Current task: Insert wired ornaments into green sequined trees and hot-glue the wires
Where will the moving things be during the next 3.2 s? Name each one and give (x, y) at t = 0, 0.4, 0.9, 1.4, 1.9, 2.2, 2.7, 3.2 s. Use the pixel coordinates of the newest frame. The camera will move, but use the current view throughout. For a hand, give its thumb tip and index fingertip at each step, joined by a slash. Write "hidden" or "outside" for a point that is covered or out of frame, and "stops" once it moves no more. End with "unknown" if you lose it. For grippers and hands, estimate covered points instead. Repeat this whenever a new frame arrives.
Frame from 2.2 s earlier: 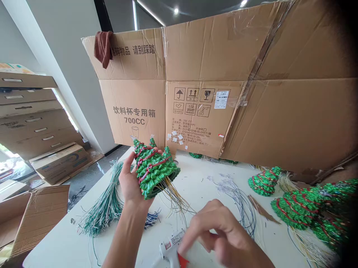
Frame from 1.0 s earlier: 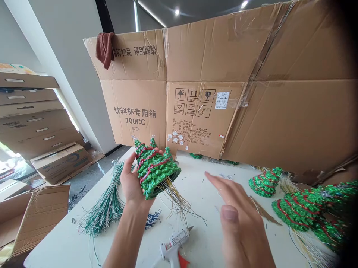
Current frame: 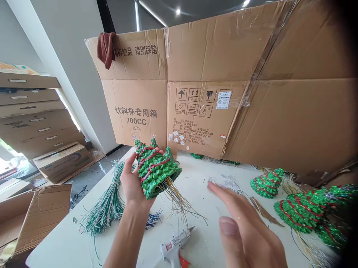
right hand: (220, 214)/(209, 180) (319, 205)/(246, 151) (204, 203)/(195, 231) (289, 194)/(221, 156) (235, 229)/(189, 187) (230, 230)/(240, 156) (257, 186)/(182, 190) (294, 200)/(231, 151)

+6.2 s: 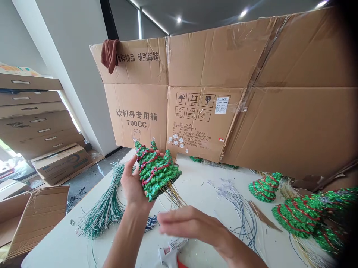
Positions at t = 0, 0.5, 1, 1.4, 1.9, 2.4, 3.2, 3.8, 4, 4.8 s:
right hand: outside/(160, 219) (211, 203)/(201, 205) (259, 187)/(219, 160) (213, 181)/(205, 168) (203, 186)/(202, 183) (207, 185)/(203, 186) (212, 199)/(210, 206) (211, 196)/(200, 192) (209, 194)/(201, 196) (208, 188)/(206, 194)

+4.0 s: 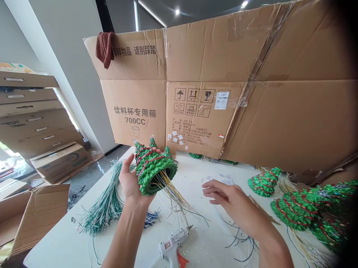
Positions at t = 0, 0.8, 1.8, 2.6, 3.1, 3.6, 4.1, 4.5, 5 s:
right hand: (209, 190)/(202, 192) (208, 184)/(206, 190) (210, 180)/(213, 185) (213, 176)/(206, 174) (218, 175)/(213, 175) (218, 176)/(216, 180) (218, 174)/(214, 174) (219, 174)/(213, 172) (220, 170)/(215, 169)

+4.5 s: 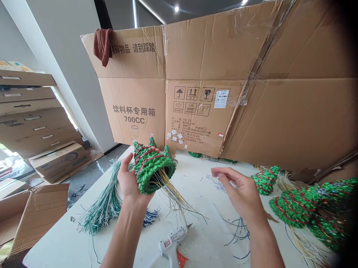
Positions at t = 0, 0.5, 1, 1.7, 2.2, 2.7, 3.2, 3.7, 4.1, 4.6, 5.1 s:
green sequined tree with red garland: (150, 167) (150, 167) (150, 167) (149, 167) (149, 166) (149, 166) (149, 166) (149, 166) (142, 167) (142, 169) (147, 170)
left hand: (135, 153)/(144, 146) (135, 153)/(144, 146) (135, 153)/(145, 145) (134, 153)/(145, 145) (134, 153)/(145, 144) (134, 153)/(144, 145) (133, 153)/(144, 146) (133, 155)/(142, 147) (129, 156)/(139, 147) (123, 155)/(136, 143) (127, 155)/(138, 144)
right hand: (219, 172)/(212, 171) (219, 169)/(214, 168) (209, 173)/(216, 172) (215, 167)/(209, 173) (208, 170)/(218, 182) (219, 165)/(206, 161) (226, 171)/(234, 163) (221, 171)/(212, 182) (187, 202)/(184, 201) (190, 210)/(185, 212) (164, 216)/(153, 202)

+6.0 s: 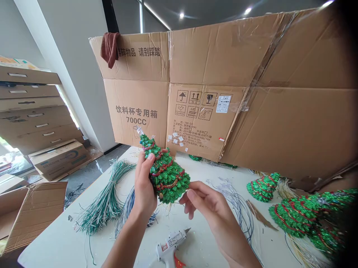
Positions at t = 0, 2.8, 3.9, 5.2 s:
green sequined tree with red garland: (164, 171) (156, 171) (162, 171) (169, 175)
ornament with yellow and white wires: hidden (254, 223) (262, 162) (268, 197)
left hand: (155, 153)/(156, 148) (147, 155)/(154, 153) (154, 159)/(157, 157) (161, 156)/(162, 148)
right hand: (187, 187)/(182, 194) (256, 226)/(253, 225) (250, 172)/(236, 172) (243, 190)/(225, 189)

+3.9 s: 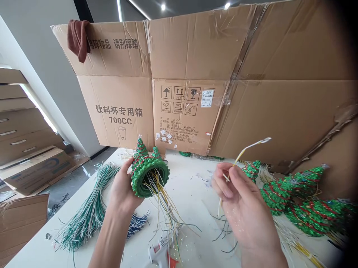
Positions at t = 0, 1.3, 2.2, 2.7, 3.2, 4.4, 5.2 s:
ornament with yellow and white wires: (241, 154) (245, 190) (214, 250) (198, 266) (203, 237) (108, 212) (140, 166)
left hand: (139, 160)/(141, 159) (142, 158)/(143, 149) (139, 158)/(140, 149) (137, 156)/(139, 151) unknown
right hand: (230, 165)/(218, 167) (223, 185)/(206, 187) (211, 223)/(187, 218) (197, 235)/(174, 225) (183, 207)/(165, 202) (153, 214)/(146, 189) (169, 197)/(162, 195)

